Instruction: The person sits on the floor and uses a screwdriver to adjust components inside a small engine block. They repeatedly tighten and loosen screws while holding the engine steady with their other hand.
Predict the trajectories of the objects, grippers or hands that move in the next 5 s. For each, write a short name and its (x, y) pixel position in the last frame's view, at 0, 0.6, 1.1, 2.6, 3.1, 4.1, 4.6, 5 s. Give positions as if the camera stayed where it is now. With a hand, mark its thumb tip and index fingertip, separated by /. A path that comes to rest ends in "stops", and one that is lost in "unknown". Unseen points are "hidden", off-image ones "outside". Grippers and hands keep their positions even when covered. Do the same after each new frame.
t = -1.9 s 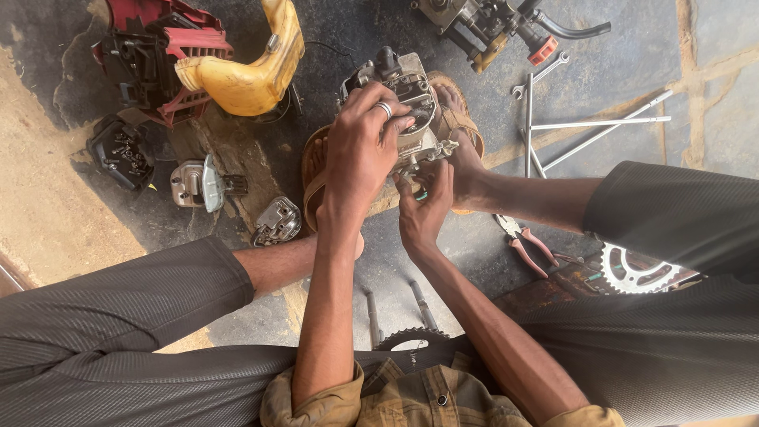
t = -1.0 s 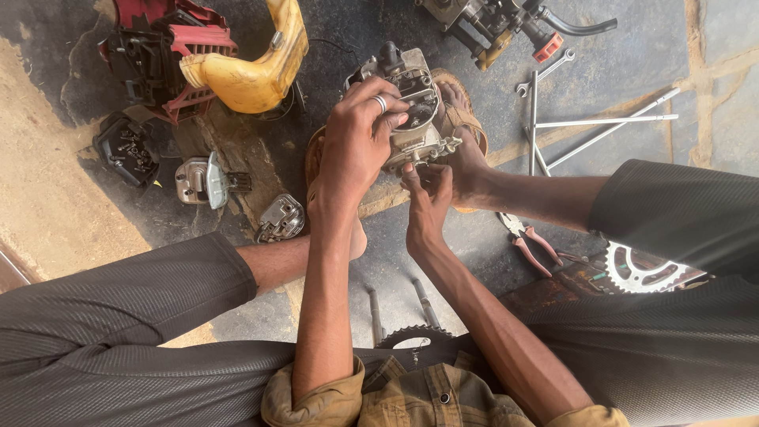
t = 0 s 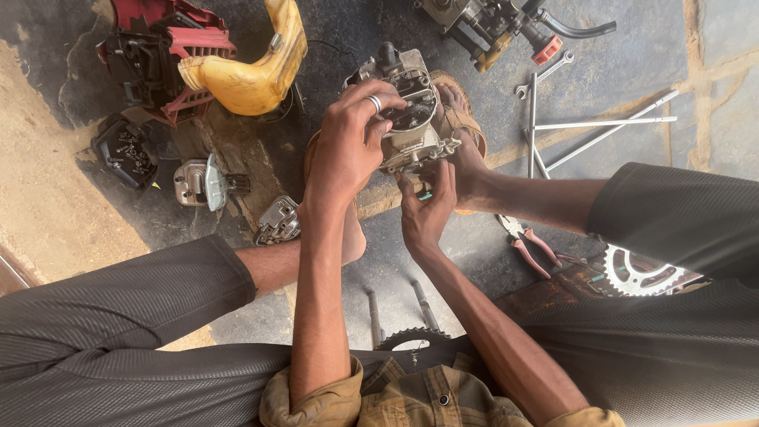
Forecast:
right hand: (396, 174)/(420, 170) (399, 178)/(412, 164) (413, 170)/(427, 171) (401, 163)/(420, 167) (424, 139)/(453, 113) (432, 123)/(427, 111) (443, 124)/(432, 114) (441, 128)/(433, 116)

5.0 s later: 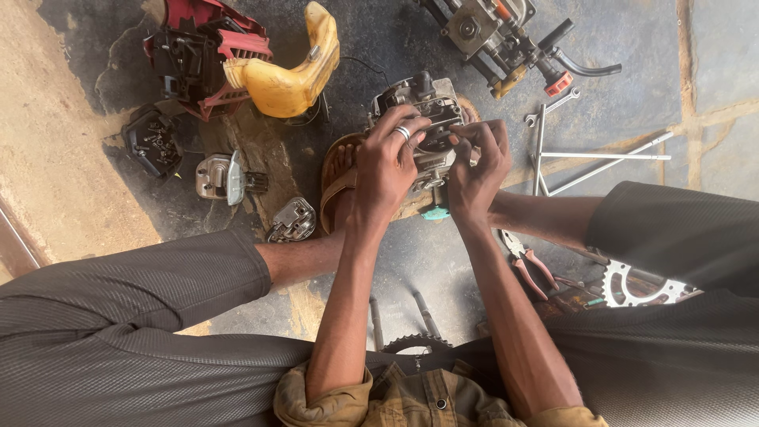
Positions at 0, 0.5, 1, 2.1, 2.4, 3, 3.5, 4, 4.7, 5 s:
right hand: (465, 141)/(459, 130) (465, 144)/(461, 134) (459, 134)/(461, 134) (421, 182)/(433, 189) (440, 172)/(422, 193) (446, 173)/(411, 190) (434, 174)/(413, 193) (415, 180)/(429, 188) (433, 177)/(433, 188) (438, 172)/(428, 185)

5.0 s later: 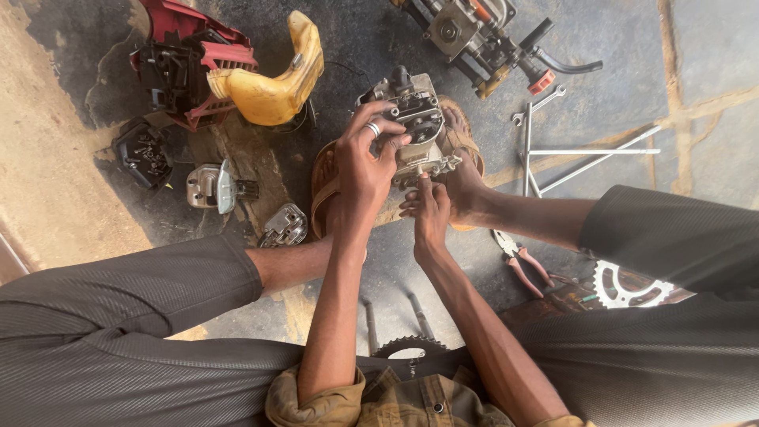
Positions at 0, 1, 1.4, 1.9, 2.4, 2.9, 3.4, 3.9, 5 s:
small metal engine block: (414, 127) (429, 126) (433, 130) (432, 135) (457, 125) (446, 143) (418, 116) outside outside
left hand: (406, 138)/(402, 132) (408, 135)/(404, 130) (412, 136)/(407, 130) (406, 148)/(398, 120) (398, 147)/(401, 125) (399, 130)/(394, 119) (296, 76)/(309, 68) (303, 92)/(329, 82) (567, 101)/(578, 101)
right hand: (426, 175)/(418, 188) (421, 171)/(416, 182) (410, 184)/(429, 176) (408, 186)/(444, 131) (398, 159)/(430, 94) (399, 162)/(439, 100) (432, 138)/(495, 41) outside (504, 82)/(489, 27)

